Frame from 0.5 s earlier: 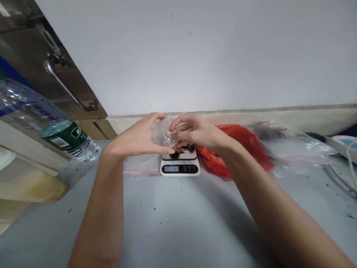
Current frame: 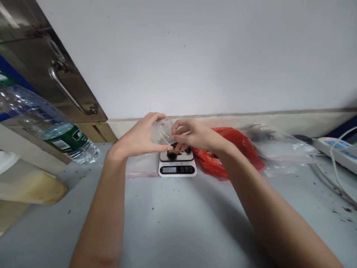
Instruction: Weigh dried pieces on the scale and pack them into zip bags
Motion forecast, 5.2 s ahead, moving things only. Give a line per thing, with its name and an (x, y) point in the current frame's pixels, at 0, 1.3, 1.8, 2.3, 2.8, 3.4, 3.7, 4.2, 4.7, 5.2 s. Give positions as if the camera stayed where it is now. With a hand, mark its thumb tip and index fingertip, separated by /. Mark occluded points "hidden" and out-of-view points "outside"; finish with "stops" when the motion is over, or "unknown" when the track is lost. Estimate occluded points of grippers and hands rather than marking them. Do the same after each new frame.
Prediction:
clear zip bag: (163, 133) (160, 145) (149, 147) (151, 148) (153, 150) (159, 149) (161, 150) (164, 144) (178, 138) (184, 140)
bunch of dried brown pieces: (176, 153) (175, 144) (174, 148) (179, 146) (184, 139) (179, 128) (176, 129) (160, 154) (180, 150) (185, 148)
left hand: (175, 147)/(168, 121) (179, 154)/(173, 137) (164, 148)/(157, 131) (166, 150)/(160, 134) (170, 155)/(163, 137) (179, 145)/(174, 127) (179, 148)/(177, 133) (174, 141)/(178, 123) (171, 122)/(166, 125) (176, 125)/(173, 131)
right hand: (172, 141)/(173, 135) (177, 143)/(168, 139) (166, 156)/(162, 145) (178, 156)/(176, 153) (180, 147)/(177, 144) (167, 135)/(168, 131) (166, 139)/(169, 128) (172, 132)/(171, 129) (175, 126)/(185, 124) (179, 125)/(182, 131)

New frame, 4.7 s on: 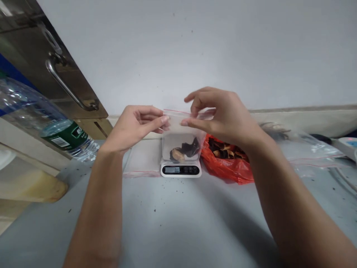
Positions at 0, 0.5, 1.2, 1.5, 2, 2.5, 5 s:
clear zip bag: (182, 137) (189, 139) (185, 139) (186, 141) (197, 140) (317, 114) (300, 144)
bunch of dried brown pieces: (184, 151) (190, 149) (185, 153) (185, 154) (184, 151) (301, 102) (277, 125)
left hand: (175, 120)/(170, 122) (180, 123)/(177, 130) (172, 123)/(168, 132) (170, 124)/(166, 132) (204, 116)/(205, 123) (239, 137)/(238, 146) unknown
right hand: (179, 124)/(191, 122) (184, 123)/(187, 129) (193, 123)/(199, 132) (205, 123)/(211, 130) (213, 143)/(206, 138) (332, 118)/(299, 104) (214, 163)/(205, 144)

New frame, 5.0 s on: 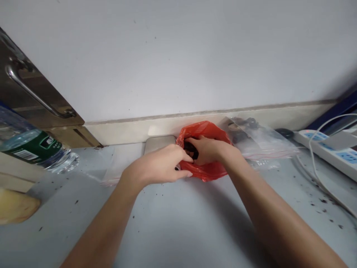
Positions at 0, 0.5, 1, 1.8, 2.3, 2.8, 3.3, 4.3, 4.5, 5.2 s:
clear zip bag: hidden hidden hidden hidden hidden hidden hidden (118, 164) (116, 160) (129, 142)
bunch of dried brown pieces: hidden (192, 147) (200, 142) (196, 134) (155, 147) (157, 147) (158, 152) stops
right hand: (192, 164)/(185, 145) (195, 161)/(189, 149) (207, 148)/(200, 149) (196, 142)/(190, 143) (156, 151)/(148, 151) (164, 155)/(148, 142) (166, 146)/(158, 145) (175, 146)/(172, 146) (162, 145)/(156, 143) (138, 138)/(148, 148)

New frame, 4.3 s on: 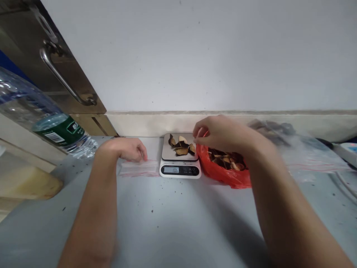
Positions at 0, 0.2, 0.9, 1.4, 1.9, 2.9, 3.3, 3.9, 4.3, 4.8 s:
clear zip bag: (138, 156) (137, 151) (156, 134) (168, 134) (158, 143) (157, 146) (158, 148) (158, 145) (143, 143) (159, 140)
bunch of dried brown pieces: (182, 146) (182, 146) (182, 146) (182, 146) (180, 144) (182, 142) (181, 138) (161, 140) (132, 155) (152, 152)
left hand: (138, 162)/(143, 164) (137, 151)/(141, 150) (159, 122)/(150, 115) (183, 152)/(177, 119) (169, 154)/(164, 130) (170, 157)/(165, 133) (170, 161)/(172, 140) (178, 150)/(174, 128) (156, 149)/(154, 123) (171, 146)/(168, 116)
right hand: (200, 144)/(195, 143) (185, 142)/(179, 139) (164, 131)/(174, 143) (165, 133)/(170, 125) (176, 154)/(180, 140) (184, 147)/(176, 139) (179, 143)/(176, 133) (165, 138)/(166, 134) (170, 144)/(164, 139) (177, 131)/(162, 119)

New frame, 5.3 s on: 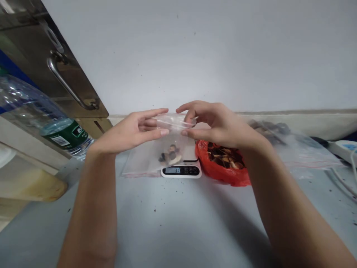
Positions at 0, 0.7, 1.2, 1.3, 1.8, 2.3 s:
clear zip bag: (173, 141) (181, 143) (186, 145) (182, 140) (183, 140) (240, 111)
bunch of dried brown pieces: (171, 156) (178, 157) (184, 159) (177, 156) (175, 156) (212, 130)
left hand: (172, 132)/(171, 111) (186, 123)/(181, 134) (182, 124)/(176, 138) (175, 120)/(167, 136) (175, 119)/(172, 129) (230, 95)/(234, 95)
right hand: (182, 134)/(189, 131) (180, 126)/(187, 131) (187, 125)/(195, 131) (196, 123)/(203, 129) (205, 127)/(208, 130) (240, 114)/(217, 108)

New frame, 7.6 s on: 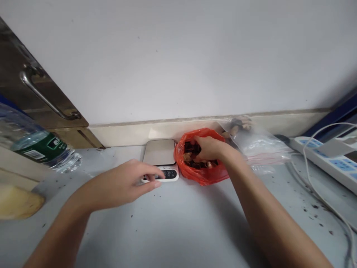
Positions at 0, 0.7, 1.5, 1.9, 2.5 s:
bunch of dried brown pieces: (193, 149) (192, 149) (199, 142) (162, 151) (158, 153)
left hand: (167, 178)/(167, 183) (175, 169)/(175, 173) (147, 161)/(153, 152) (141, 162)/(147, 151) (142, 147)/(146, 148)
right hand: (198, 161)/(193, 150) (199, 160)/(193, 155) (193, 152)/(191, 156) (164, 159)/(157, 160) (188, 150)/(189, 156)

